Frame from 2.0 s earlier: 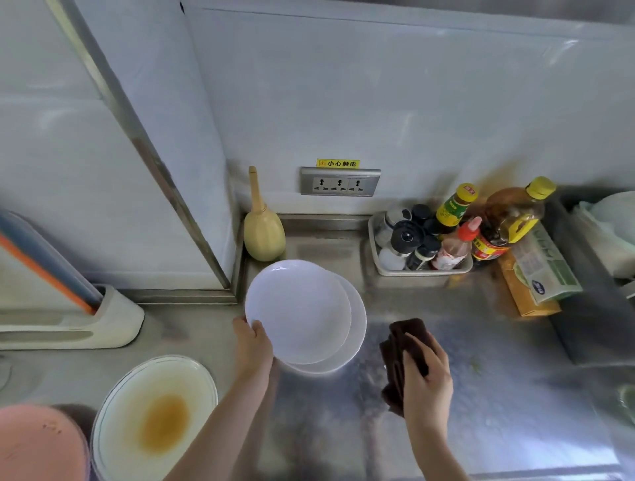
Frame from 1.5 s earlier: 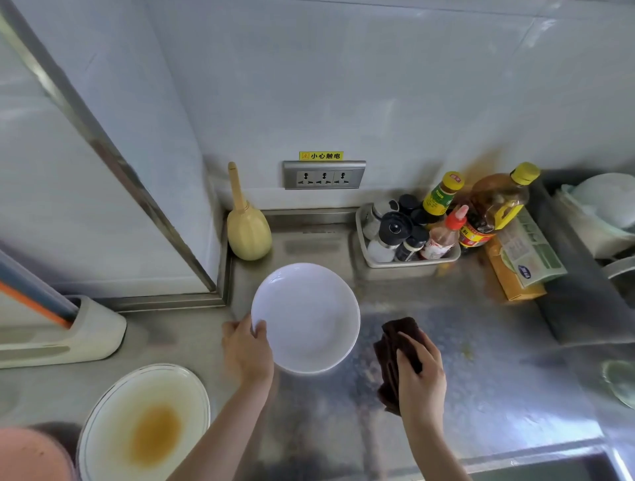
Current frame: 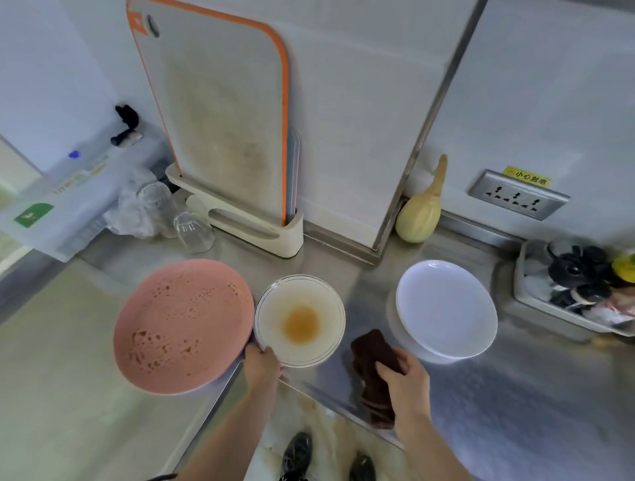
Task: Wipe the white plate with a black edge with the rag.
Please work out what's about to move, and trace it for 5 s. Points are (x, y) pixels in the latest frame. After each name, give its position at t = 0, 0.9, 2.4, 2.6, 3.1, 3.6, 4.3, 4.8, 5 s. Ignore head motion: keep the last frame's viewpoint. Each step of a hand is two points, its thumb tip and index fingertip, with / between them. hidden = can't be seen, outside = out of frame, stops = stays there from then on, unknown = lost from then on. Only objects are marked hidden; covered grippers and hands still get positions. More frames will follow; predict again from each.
white plate with black edge: (300, 320) (357, 303) (437, 325) (433, 327) (465, 323) (466, 312) (476, 306) (458, 315) (463, 325)
dark brown rag: (374, 373) (357, 327) (405, 362) (444, 366) (438, 357) (437, 353) (469, 344) (488, 345) (442, 341)
left hand: (267, 352)/(267, 344) (307, 298)/(311, 294) (386, 278)/(393, 282) (400, 264)/(406, 272) (418, 278)/(438, 282) (425, 265)/(439, 270) (449, 276)/(462, 295) (415, 267)/(446, 276) (435, 294)/(438, 306)
right hand: (374, 368)/(382, 351) (329, 357)/(327, 325) (399, 386)/(401, 362) (458, 376)/(448, 363) (446, 376)/(439, 355) (423, 383)/(438, 351) (483, 363)/(471, 337) (477, 378)/(480, 330) (444, 374)/(429, 328)

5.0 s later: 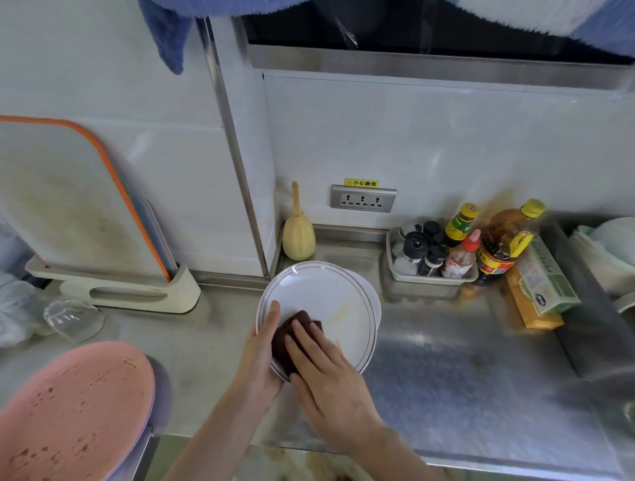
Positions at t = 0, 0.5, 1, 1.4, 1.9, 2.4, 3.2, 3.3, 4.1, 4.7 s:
white plate with black edge: (316, 319) (303, 341) (324, 330) (330, 350) (331, 332) (329, 356) (341, 334) (340, 328) (335, 310) (336, 311)
dark brown rag: (294, 339) (325, 311) (363, 359) (373, 321) (371, 357) (374, 329) (375, 361) (380, 347) (374, 304) (376, 303)
left hand: (278, 303)/(300, 310) (294, 333)/(288, 317) (316, 329)/(311, 316) (322, 296)/(323, 293) (295, 289)/(303, 309) (319, 288)/(321, 288) (305, 302)/(314, 322) (304, 307)/(313, 320) (301, 302)/(299, 297) (308, 309)/(298, 293)
right hand: (295, 367)/(286, 333) (316, 310)/(320, 280) (349, 355)/(374, 325) (373, 333)/(359, 299) (372, 338)/(394, 328) (367, 327)/(371, 298) (374, 352)/(398, 340) (378, 342)/(399, 324) (370, 307)/(380, 287) (368, 309)/(378, 291)

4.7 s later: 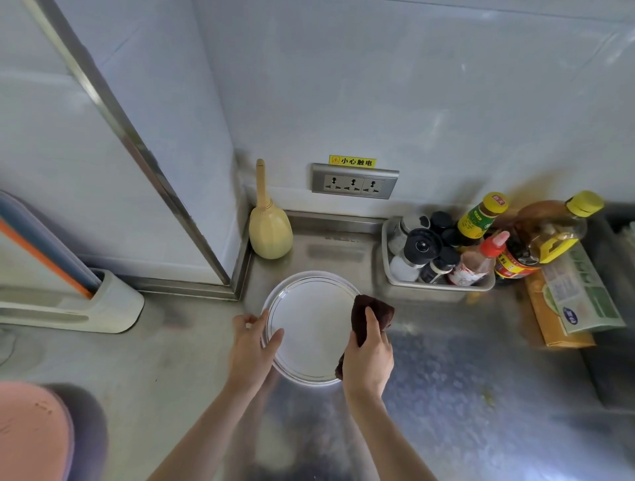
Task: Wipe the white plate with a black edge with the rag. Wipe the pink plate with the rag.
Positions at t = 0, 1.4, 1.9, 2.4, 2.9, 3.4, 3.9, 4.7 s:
pink plate: (30, 434) (30, 434) (67, 441) (80, 438) (65, 448) (109, 406) (120, 394) (127, 405)
dark brown rag: (366, 323) outside outside outside outside outside outside (13, 384)
left hand: (279, 329)/(268, 307) outside outside outside outside outside outside outside
right hand: (356, 332)/(369, 307) outside outside outside outside outside outside outside

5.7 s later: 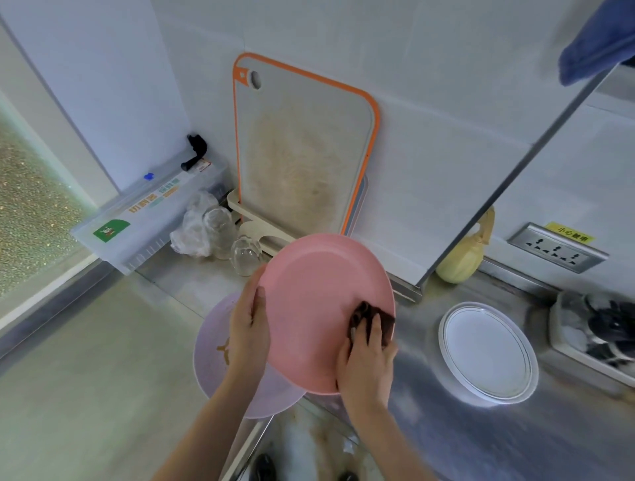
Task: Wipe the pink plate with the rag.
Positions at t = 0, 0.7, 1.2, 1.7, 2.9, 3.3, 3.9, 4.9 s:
pink plate: (323, 313) (322, 285) (325, 286) (345, 287) (354, 272) (355, 268) (364, 251) (352, 312)
dark brown rag: (370, 324) (337, 334) (325, 346) (321, 345) (368, 329) (377, 331) (371, 316) (412, 345)
left hand: (260, 288)/(269, 265) (256, 253)/(267, 228) (264, 239)/(280, 215) (283, 236)/(299, 213) (324, 289)/(283, 239) (311, 273)/(291, 211) (323, 291)/(314, 247) (309, 318)/(298, 271)
right hand: (352, 350)/(361, 327) (326, 372)/(337, 345) (331, 396)/(326, 347) (328, 365)/(320, 352) (387, 339)/(368, 332) (391, 339)/(377, 333) (398, 326)/(372, 318) (432, 386)/(414, 346)

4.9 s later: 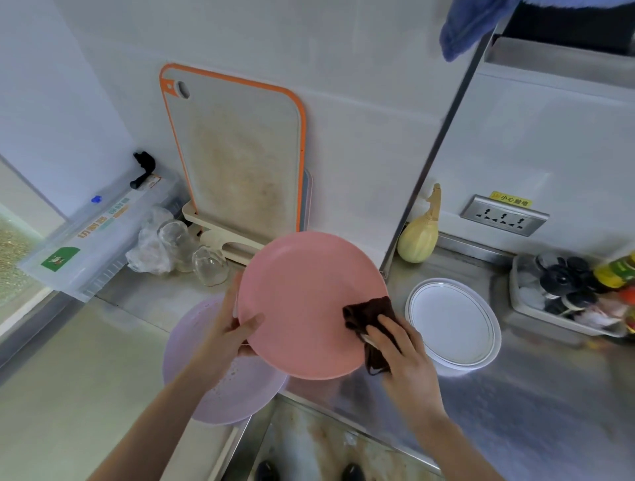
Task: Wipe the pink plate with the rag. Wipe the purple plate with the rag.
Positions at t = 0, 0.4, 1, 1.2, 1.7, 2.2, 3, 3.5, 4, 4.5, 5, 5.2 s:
pink plate: (314, 304) (319, 325) (356, 350) (353, 337) (351, 333) (358, 332) stops
purple plate: (226, 362) (226, 362) (226, 362) (226, 362) (226, 362) (226, 362) (218, 348) (185, 334) (199, 314) (215, 294) (216, 294) (216, 299)
dark brown rag: (370, 326) (422, 367) (413, 393) (408, 375) (412, 368) (333, 364) (221, 387) (198, 387) (186, 365) (204, 353) (235, 333) (196, 330)
left hand: (264, 315)/(249, 271) (269, 336)/(262, 296) (310, 345)/(302, 329) (267, 343)/(266, 342) (248, 347)/(250, 352) (216, 358)/(207, 350) (176, 365)/(184, 365) (138, 337)/(139, 319) (143, 317)/(145, 297) (152, 286)/(158, 269) (156, 287)/(165, 276) (169, 285)/(169, 276)
right hand: (394, 362)/(370, 327) (411, 357)/(415, 353) (408, 384)/(407, 385) (405, 366)/(402, 367) (411, 353)/(411, 368) (320, 364)/(333, 348) (191, 412)/(212, 403) (197, 429)/(195, 397) (170, 405)/(171, 368) (194, 390)/(199, 349) (222, 348)/(232, 329) (196, 359)/(183, 325)

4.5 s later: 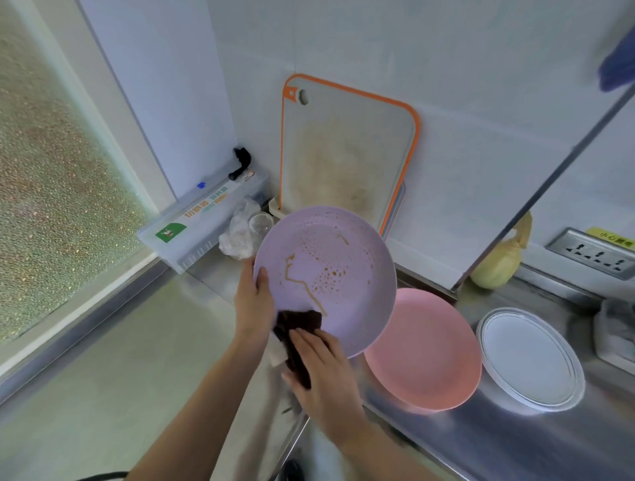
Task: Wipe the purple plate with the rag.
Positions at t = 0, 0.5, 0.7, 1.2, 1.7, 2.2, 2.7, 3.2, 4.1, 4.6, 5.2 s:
purple plate: (324, 284) (324, 284) (328, 290) (325, 301) (329, 310) (332, 304) (295, 335) (266, 355) (268, 333) (268, 333) (278, 293)
dark brown rag: (298, 336) (327, 324) (293, 314) (321, 252) (290, 277) (329, 254) (294, 286) (311, 362) (301, 371) (272, 385) (277, 344)
left hand: (260, 268)/(265, 253) (262, 269)/(271, 261) (275, 269)/(278, 261) (254, 260)/(275, 263) (282, 279)/(273, 247) (276, 272)/(276, 248) (231, 316)/(238, 299) (216, 341)/(221, 327) (223, 308)/(216, 298) (229, 345)/(209, 320) (231, 309)/(213, 290)
right hand: (287, 368)/(293, 332) (319, 334)/(321, 320) (292, 340)/(282, 308) (306, 257)/(316, 230) (288, 294)/(278, 279) (320, 262)/(325, 243) (277, 294)/(282, 270) (291, 395)/(306, 367) (312, 400)/(300, 373) (281, 407)/(269, 387) (285, 354)/(274, 347)

